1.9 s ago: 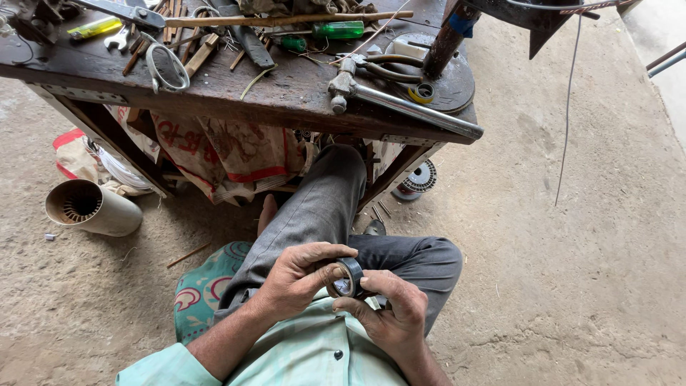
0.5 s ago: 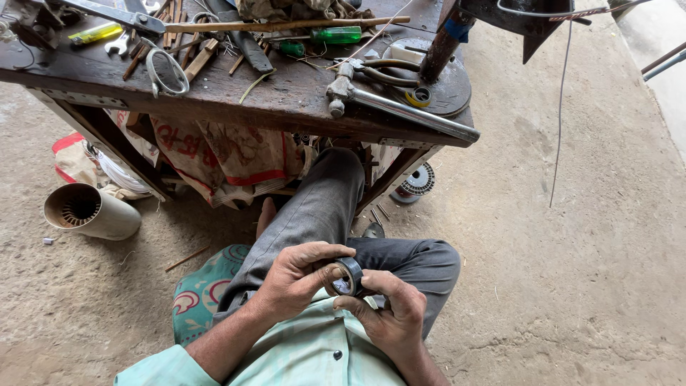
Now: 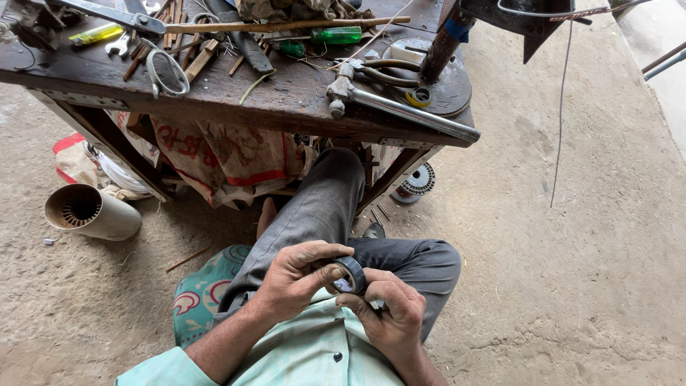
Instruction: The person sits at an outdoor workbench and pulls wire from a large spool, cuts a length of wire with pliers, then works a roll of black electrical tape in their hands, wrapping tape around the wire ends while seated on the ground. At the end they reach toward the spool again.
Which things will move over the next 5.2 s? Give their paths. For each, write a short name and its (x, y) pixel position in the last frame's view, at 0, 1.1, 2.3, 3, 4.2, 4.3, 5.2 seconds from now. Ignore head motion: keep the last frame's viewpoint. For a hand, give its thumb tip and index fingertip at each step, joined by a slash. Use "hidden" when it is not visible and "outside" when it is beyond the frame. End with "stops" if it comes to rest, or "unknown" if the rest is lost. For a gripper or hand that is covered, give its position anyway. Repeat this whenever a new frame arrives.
black electrical tape roll: (346, 276) (347, 264) (347, 264) (352, 272) (352, 288) (358, 280) (543, 45)
left hand: (339, 271)/(350, 256) (346, 286)/(346, 266) (340, 286)/(341, 274) (357, 303)/(340, 279) (348, 266)/(348, 275) (352, 254)/(355, 266) (520, 32)/outside
right hand: (338, 301)/(365, 293) (369, 271)/(367, 261) (366, 271)/(372, 263) (370, 276)/(367, 249) (359, 279)/(355, 262) (365, 270)/(360, 252) (565, 28)/outside

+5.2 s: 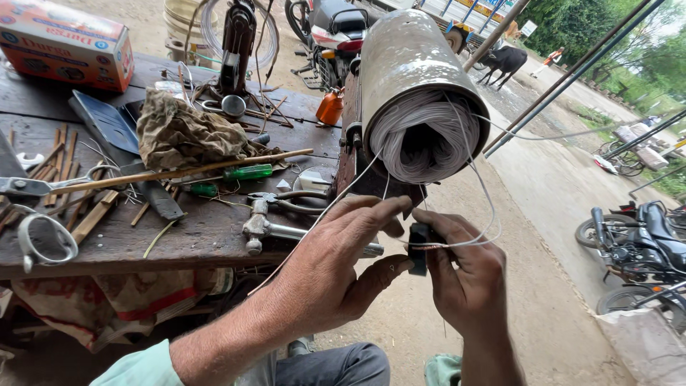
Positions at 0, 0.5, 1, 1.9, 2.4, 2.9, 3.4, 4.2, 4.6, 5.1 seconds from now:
black electrical tape roll: (419, 249) (416, 274) (409, 266) (433, 292) (432, 292) (431, 292) (428, 258) (416, 229) (425, 277) (430, 300)
left hand: (403, 266)/(408, 194) (397, 254)/(405, 237) (383, 259)/(394, 239) (399, 256)/(409, 242) (404, 267)/(415, 241) (394, 250)/(415, 236) (404, 268)/(407, 254) (403, 271)/(410, 256) (408, 270)/(406, 255) (398, 258)/(409, 247)
right hand: (430, 238)/(421, 212) (425, 258)/(415, 231) (418, 285)/(425, 247) (443, 271)/(424, 255) (423, 233)/(414, 217) (443, 271)/(414, 259) (433, 247)/(416, 227) (427, 250)/(440, 215) (444, 262)/(426, 244) (459, 293)/(417, 264)

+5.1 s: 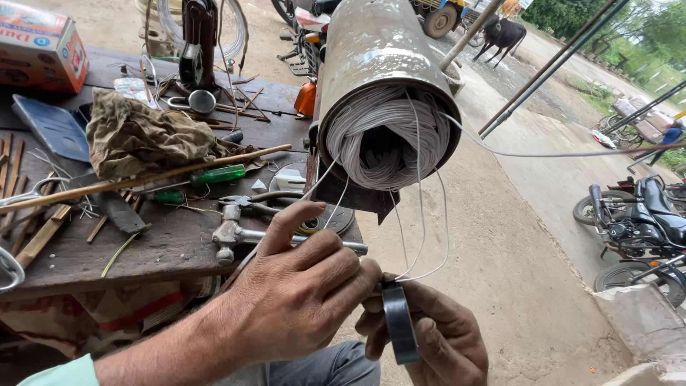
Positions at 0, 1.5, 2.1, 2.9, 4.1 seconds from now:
black electrical tape roll: (400, 323) (395, 312) (442, 251) (380, 303) (342, 278)
left hand: (359, 280)/(372, 267) (381, 293)/(390, 279) (398, 313)/(401, 293) (363, 295)/(385, 253) (336, 302)/(345, 280)
right hand: (430, 316)/(389, 279) (372, 331)/(395, 323) (470, 279)/(449, 252) (400, 290)/(393, 261) (391, 323)/(365, 290)

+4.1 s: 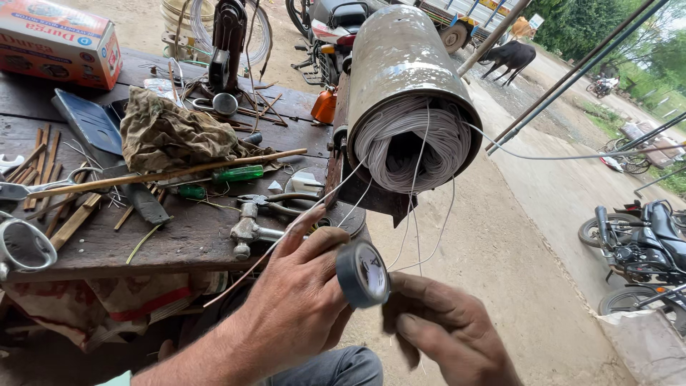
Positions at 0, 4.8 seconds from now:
right hand: (407, 318)/(384, 286) (416, 266)/(426, 259)

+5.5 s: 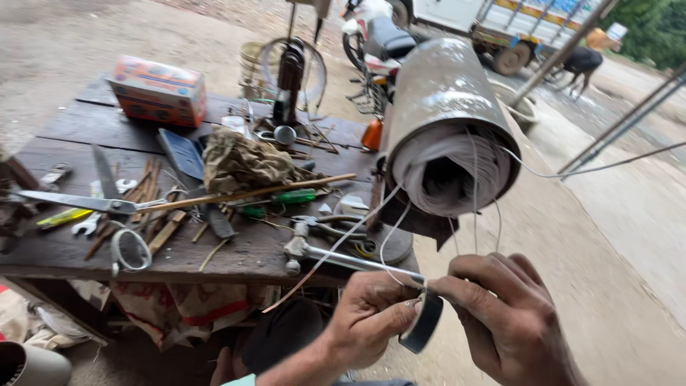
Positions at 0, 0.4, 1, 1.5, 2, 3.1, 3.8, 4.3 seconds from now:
black electrical tape roll: (422, 321) (427, 254) (426, 312) (398, 314) (431, 274) (388, 262) (410, 321) (410, 265)
left hand: (415, 306)/(427, 305) (391, 270)/(414, 237) (419, 299)/(433, 275) (394, 296)/(415, 316) (414, 293)/(429, 246) (382, 273)/(400, 230) (409, 309)/(422, 297) (376, 271)/(413, 250)
right hand: (449, 303)/(441, 282) (431, 284)/(453, 278) (443, 304)/(435, 283) (437, 306)/(429, 287) (439, 282)/(461, 290) (418, 285)/(440, 294) (438, 312)/(420, 283) (415, 294)/(436, 289)

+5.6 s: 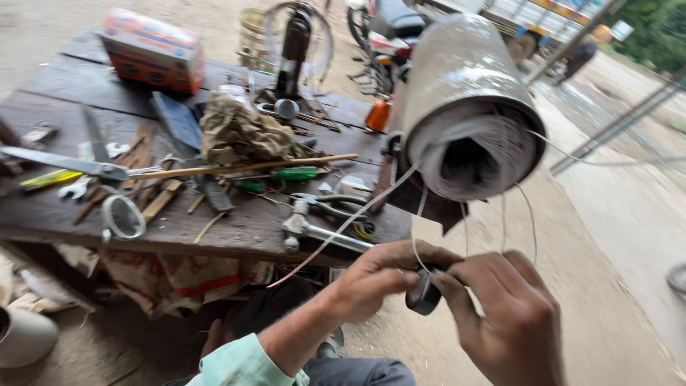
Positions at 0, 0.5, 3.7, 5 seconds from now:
black electrical tape roll: (423, 293) (411, 275) hidden (411, 281)
left hand: (423, 277)/(447, 256) (409, 266)/(417, 288) (400, 254)/(411, 238) (388, 266)/(397, 251)
right hand: (444, 278)/(457, 276) (439, 284)/(443, 265) (405, 260)/(404, 243) (415, 278)/(414, 258)

